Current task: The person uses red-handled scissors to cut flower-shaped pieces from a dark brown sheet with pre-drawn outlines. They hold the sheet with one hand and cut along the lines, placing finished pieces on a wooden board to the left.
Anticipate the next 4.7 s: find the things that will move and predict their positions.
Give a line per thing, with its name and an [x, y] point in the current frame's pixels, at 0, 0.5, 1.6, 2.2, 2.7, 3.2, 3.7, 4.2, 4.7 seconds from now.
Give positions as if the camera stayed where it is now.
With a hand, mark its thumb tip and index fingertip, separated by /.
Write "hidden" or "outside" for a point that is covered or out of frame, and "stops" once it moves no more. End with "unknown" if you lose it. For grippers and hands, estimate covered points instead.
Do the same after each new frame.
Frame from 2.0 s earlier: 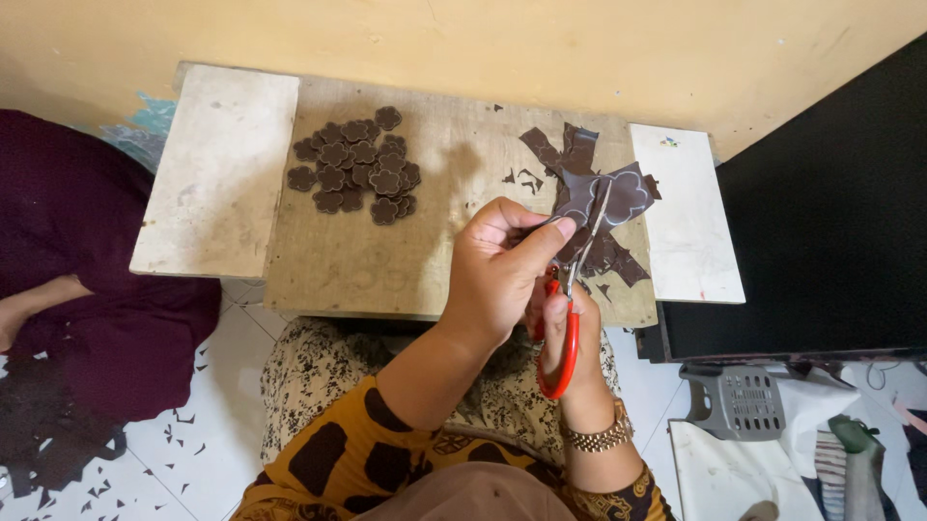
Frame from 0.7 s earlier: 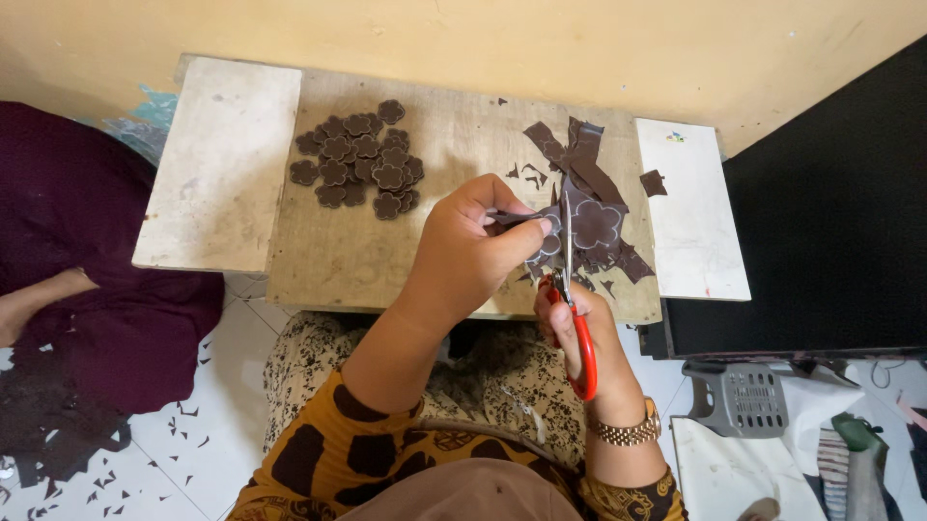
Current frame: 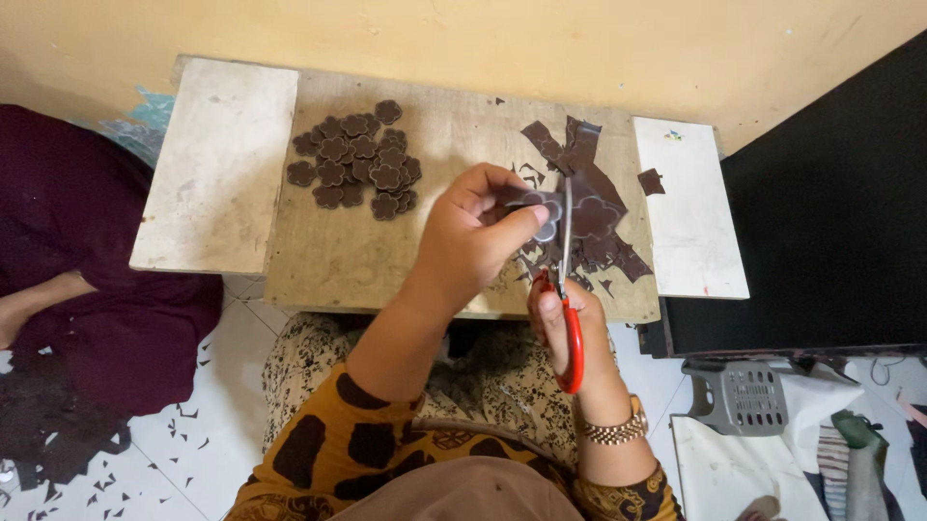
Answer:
brown flower-outlined piece: [539, 214] [547, 208] [532, 203] [541, 204] [533, 205] [536, 212] [546, 220] [548, 228] [521, 209]
left hand: [541, 217]/[531, 205] [557, 220]/[558, 222] [539, 215]/[543, 217] [546, 218]/[548, 223] [537, 218]/[538, 218] [542, 227]/[537, 231] [548, 230]/[545, 230] [555, 238]/[557, 233] [523, 211]/[523, 208]
right hand: [548, 298]/[539, 320] [562, 290]/[540, 310] [555, 307]/[526, 310] [558, 298]/[535, 317] [551, 308]/[544, 327] [553, 310]/[544, 327] [564, 314]/[539, 325] [571, 303]/[544, 320] [550, 268]/[542, 301]

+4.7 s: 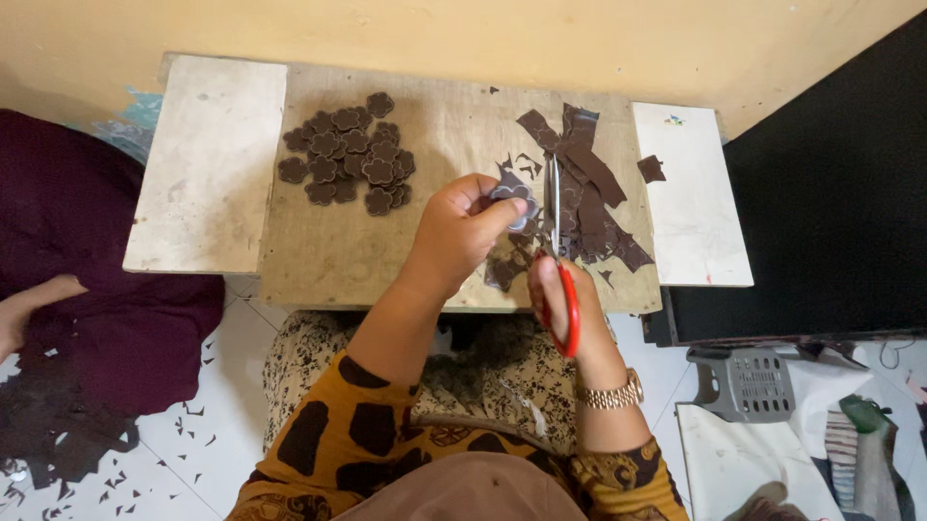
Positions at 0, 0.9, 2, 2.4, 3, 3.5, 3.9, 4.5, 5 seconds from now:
red-handled scissors: [556, 268] [555, 291] [561, 290] [556, 289] [551, 289] [556, 292] [557, 289] [576, 292] [574, 290]
brown flower-outlined piece: [514, 201] [541, 200] [542, 200] [531, 204] [521, 211] [529, 211] [529, 214] [563, 229] [556, 225]
left hand: [517, 203]/[517, 200] [539, 202]/[534, 218] [539, 203]/[536, 216] [530, 205]/[530, 214] [526, 216]/[527, 220] [534, 215]/[531, 224] [541, 218]/[536, 212] [560, 231]/[549, 231] [555, 230]/[544, 229]
right hand: [546, 261]/[539, 294] [549, 298]/[514, 297] [552, 290]/[533, 311] [544, 297]/[536, 317] [539, 303]/[537, 323] [547, 298]/[538, 320] [553, 300]/[541, 318] [577, 300]/[540, 301] [568, 293]/[547, 313]

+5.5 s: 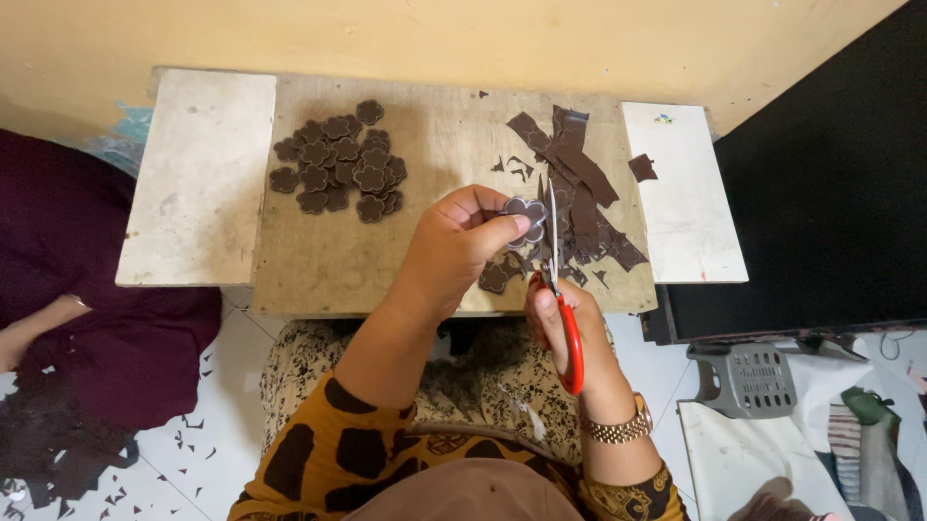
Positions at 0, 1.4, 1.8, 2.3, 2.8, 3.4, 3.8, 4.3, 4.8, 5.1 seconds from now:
red-handled scissors: [555, 289] [556, 274] [559, 272] [592, 234] [659, 192] [574, 266] [570, 273] stops
brown flower-outlined piece: [524, 221] [369, 209] stops
brown flower-outlined piece: [495, 276] [495, 276] [503, 271] [528, 255] [597, 163] [544, 176] [535, 185] [558, 186] [555, 192] [548, 190]
left hand: [518, 221]/[516, 213] [447, 223]/[429, 202] [493, 283]/[491, 262] [518, 257]/[522, 210] [565, 160]/[563, 156] [548, 184]/[536, 194] [553, 189]/[537, 208] [555, 196]/[544, 206] [552, 201]/[541, 207] [548, 201]/[539, 210]
right hand: [543, 293]/[538, 321] [529, 269]/[526, 287] [531, 267]/[528, 285] [543, 236]/[554, 246] [592, 191]/[604, 204] [566, 279]/[530, 273] [559, 296]/[522, 272] [579, 289]/[525, 269] [578, 287]/[528, 277] [578, 287]/[537, 290]

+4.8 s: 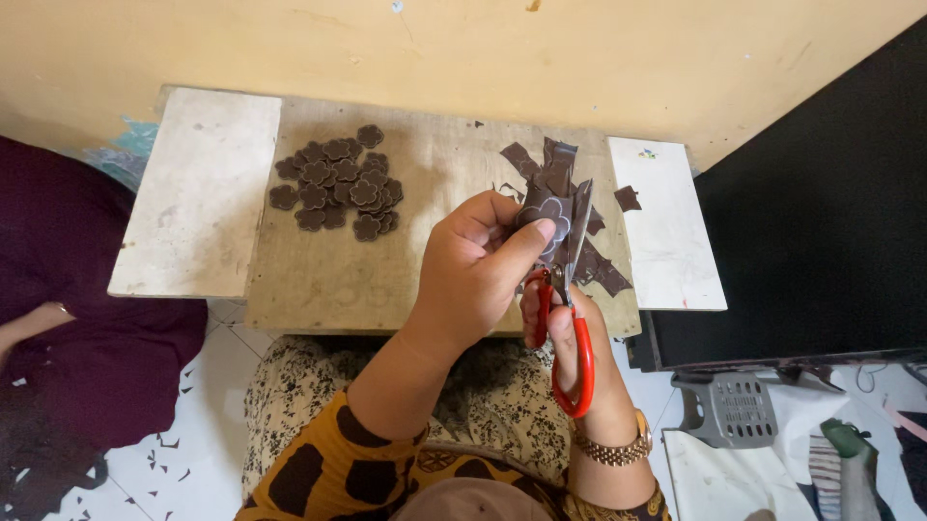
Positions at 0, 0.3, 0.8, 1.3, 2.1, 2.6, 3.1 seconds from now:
brown flower-outlined piece: [547, 221] [544, 221] [532, 223] [523, 223] [521, 226] [525, 233] [525, 233]
right hand: [566, 309]/[519, 298] [566, 309]/[527, 311] [559, 319]/[539, 332] stops

